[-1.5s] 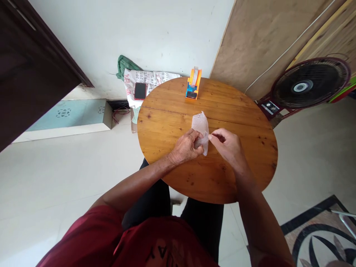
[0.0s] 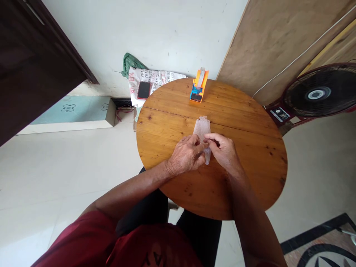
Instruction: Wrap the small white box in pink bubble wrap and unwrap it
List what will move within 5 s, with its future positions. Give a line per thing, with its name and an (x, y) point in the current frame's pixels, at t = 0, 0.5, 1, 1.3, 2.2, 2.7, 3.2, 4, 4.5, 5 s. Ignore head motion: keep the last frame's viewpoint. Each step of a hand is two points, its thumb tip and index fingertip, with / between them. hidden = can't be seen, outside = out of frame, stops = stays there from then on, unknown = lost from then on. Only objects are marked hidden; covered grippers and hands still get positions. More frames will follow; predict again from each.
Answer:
small box in pink bubble wrap: (202, 136) (203, 136) (203, 137) (203, 137) (202, 134) (206, 132) (205, 137) (203, 146) (201, 153) (199, 158)
left hand: (202, 154)/(208, 146) (202, 153)/(206, 147) (203, 154)/(206, 148) (202, 154)/(206, 148) (202, 154)/(204, 151) (202, 153)/(203, 145) (201, 151)/(203, 143) (199, 149)/(198, 138) (199, 150)/(198, 145) (194, 155)/(200, 148)
right hand: (209, 140)/(203, 138) (210, 133)/(211, 128) (200, 125)/(206, 126) (201, 127)/(205, 128) (203, 124)/(205, 123) (206, 128)/(208, 126) (209, 135)/(206, 128) (204, 150)/(205, 148) (204, 160)/(202, 158) (205, 162)/(200, 160)

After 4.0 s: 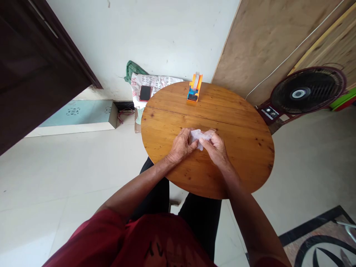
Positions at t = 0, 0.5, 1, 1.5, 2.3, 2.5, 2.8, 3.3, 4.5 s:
small box in pink bubble wrap: (199, 137) (198, 143) (196, 147) (197, 148) (201, 138) (201, 137) stops
left hand: (196, 141)/(195, 131) (196, 142)/(195, 137) (192, 145)/(197, 140) (188, 153)/(198, 140) (202, 139)/(200, 136) (202, 136)/(199, 135) (200, 131)/(196, 128) (204, 138)/(201, 133) (203, 141)/(203, 132)
right hand: (200, 139)/(201, 138) (200, 148)/(199, 146) (202, 150)/(197, 148) (204, 153)/(197, 150) (201, 147)/(202, 132) (200, 142)/(203, 127) (203, 139)/(204, 127) (203, 139)/(205, 125) (207, 128)/(204, 131)

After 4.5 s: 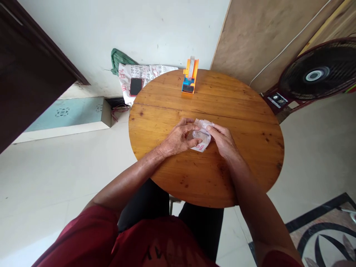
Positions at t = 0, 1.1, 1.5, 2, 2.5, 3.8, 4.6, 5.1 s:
left hand: (201, 141)/(200, 131) (200, 139)/(199, 133) (202, 141)/(199, 134) (200, 140)/(198, 135) (200, 142)/(199, 136) (201, 142)/(199, 137) (202, 141)/(198, 136) (204, 138)/(195, 115)
right hand: (205, 126)/(202, 128) (204, 126)/(202, 129) (204, 126)/(204, 128) (207, 128)/(211, 123) (205, 130)/(204, 134) (204, 128)/(199, 128) (207, 132)/(204, 133) (201, 142)/(207, 118)

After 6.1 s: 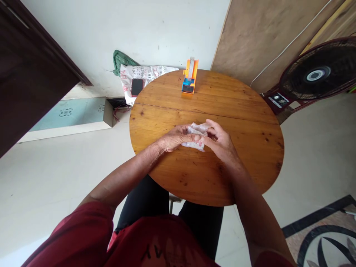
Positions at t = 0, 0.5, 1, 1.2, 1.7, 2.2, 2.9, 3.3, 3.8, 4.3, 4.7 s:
small box in pink bubble wrap: (195, 137) (197, 142) (199, 145) (198, 143) (194, 138) (192, 139) (195, 137) (193, 134) (193, 137) (194, 139) (194, 141)
left hand: (202, 139)/(205, 132) (204, 145)/(205, 137) (204, 152)/(207, 142) (205, 149)/(205, 140) (202, 134)/(201, 130) (198, 125)/(199, 129) (199, 126)/(200, 127) (197, 123)/(198, 126) (196, 126)/(196, 127) (198, 134)/(199, 132) (199, 135)/(198, 134)
right hand: (198, 136)/(203, 119) (208, 133)/(210, 117) (211, 129)/(211, 123) (210, 130)/(210, 126) (205, 132)/(203, 130) (199, 137)/(192, 138) (201, 142)/(209, 115) (197, 140)/(201, 122) (198, 141)/(199, 127) (201, 143)/(197, 129) (201, 143)/(194, 137)

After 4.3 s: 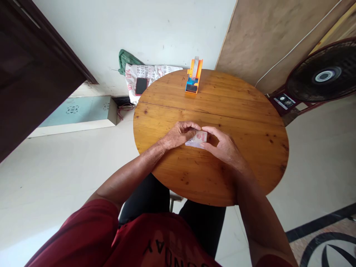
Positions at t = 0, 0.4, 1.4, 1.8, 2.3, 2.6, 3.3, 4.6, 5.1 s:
left hand: (201, 134)/(202, 132) (201, 134)/(201, 134) (195, 131)/(197, 126) (197, 134)/(197, 129) (198, 135)/(198, 128) (198, 136)/(198, 129) (196, 135)/(197, 129) (195, 136)/(194, 134) (195, 136)/(194, 134)
right hand: (203, 143)/(200, 129) (203, 143)/(197, 136) (204, 147)/(203, 123) (202, 146)/(199, 126) (199, 146)/(198, 130) (200, 145)/(195, 137) (207, 140)/(204, 136) (201, 143)/(200, 137) (199, 139)/(199, 141)

